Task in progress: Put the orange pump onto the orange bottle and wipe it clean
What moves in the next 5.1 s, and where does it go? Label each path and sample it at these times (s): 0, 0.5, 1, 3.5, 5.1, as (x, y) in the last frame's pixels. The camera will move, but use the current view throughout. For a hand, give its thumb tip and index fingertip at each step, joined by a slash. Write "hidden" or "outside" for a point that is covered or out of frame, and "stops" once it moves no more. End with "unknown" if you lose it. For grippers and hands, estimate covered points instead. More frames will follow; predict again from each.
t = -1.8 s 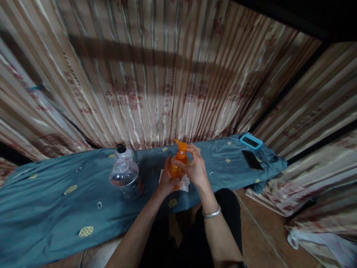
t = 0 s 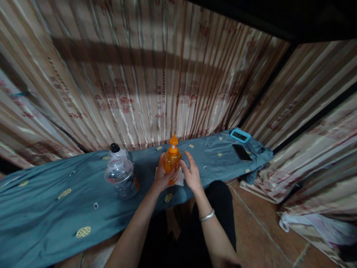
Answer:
orange bottle: (172, 164) (172, 163) (169, 164) hidden (166, 171)
white cloth: (172, 179) (172, 179) (169, 182) (164, 155) (165, 154)
left hand: (177, 168)/(169, 153) (177, 168)/(167, 152) (174, 166)/(167, 157) (174, 159)/(164, 148) (178, 154)/(173, 152)
right hand: (180, 160)/(184, 152) (183, 178)/(184, 169) (175, 177)/(176, 177) unknown

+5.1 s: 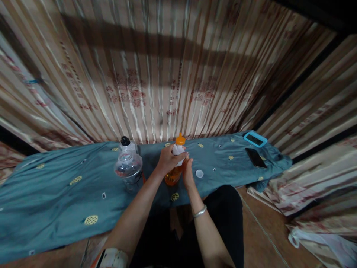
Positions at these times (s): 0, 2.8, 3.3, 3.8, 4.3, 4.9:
orange pump: (180, 141) (184, 141) (180, 145) (153, 151) (168, 151) (168, 141)
white cloth: (178, 153) (184, 161) (189, 159) (189, 170) (189, 181) (181, 185)
left hand: (189, 153)/(184, 150) (187, 172)/(178, 152) (188, 176)/(176, 154) (177, 174)/(164, 161) (187, 184)/(170, 162) (181, 169)/(168, 152)
right hand: (189, 158)/(177, 151) (180, 162)/(182, 150) (182, 148)/(179, 150) unknown

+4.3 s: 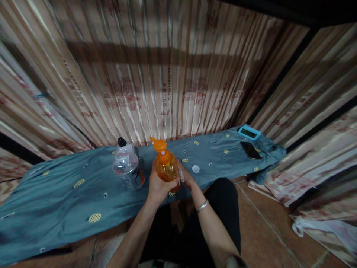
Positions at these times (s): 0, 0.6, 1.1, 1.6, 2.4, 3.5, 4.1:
orange bottle: (167, 170) (166, 162) (166, 157) (166, 154) (195, 131) (195, 134) (193, 138)
orange pump: (161, 148) (162, 139) (163, 138) (163, 134) (199, 115) (200, 118) (200, 119)
white cloth: (181, 173) (176, 179) (184, 170) stops
left hand: (180, 177)/(164, 159) (175, 165)/(162, 150) (178, 161)/(161, 149) (177, 158)/(160, 147) (199, 143)/(192, 133) (199, 152)/(191, 140) (175, 193)/(178, 184)
right hand: (174, 158)/(166, 162) (175, 171)/(168, 173) (182, 175)/(184, 169) (165, 169)/(166, 160) unknown

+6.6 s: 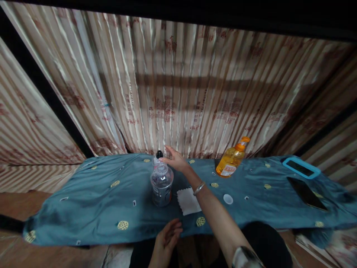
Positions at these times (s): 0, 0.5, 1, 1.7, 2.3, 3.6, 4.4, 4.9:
small clear bottle with pink label: (161, 162) (182, 164) (195, 187) (192, 186) stops
black bottle cap: (160, 154) (194, 153) (202, 175) (196, 173) stops
right hand: (158, 158)/(162, 146) (187, 153)/(187, 153) (195, 177)/(197, 178) (189, 175)/(190, 175) (189, 176)/(194, 171) (192, 180)/(193, 168) (190, 176)/(195, 170) (186, 179)/(195, 167)

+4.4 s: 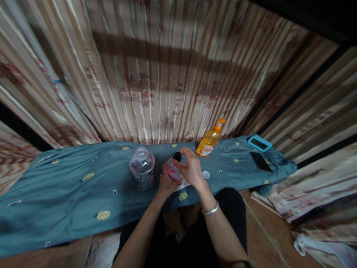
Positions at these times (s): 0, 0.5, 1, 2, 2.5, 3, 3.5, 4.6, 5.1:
black bottle cap: (177, 156) (177, 156) (177, 155) (195, 167) (195, 171) stops
large clear plastic bottle: (143, 170) (143, 170) (143, 170) (143, 170) (143, 170) (143, 170) (143, 170) (142, 172) (164, 202)
left hand: (180, 179)/(169, 162) (180, 178)/(169, 163) (179, 178)/(168, 162) (180, 177)/(169, 162) (182, 177)/(164, 159) (181, 177)/(167, 161) (181, 184)/(163, 163) (152, 179)/(136, 169) (177, 219)/(169, 196)
right hand: (171, 160)/(176, 153) (168, 163)/(176, 150) (173, 161)/(173, 151) (193, 169)/(195, 164) (193, 176)/(199, 168) (195, 206)/(190, 198) (188, 208)/(185, 204) (179, 215)/(174, 211) (191, 221)/(179, 209)

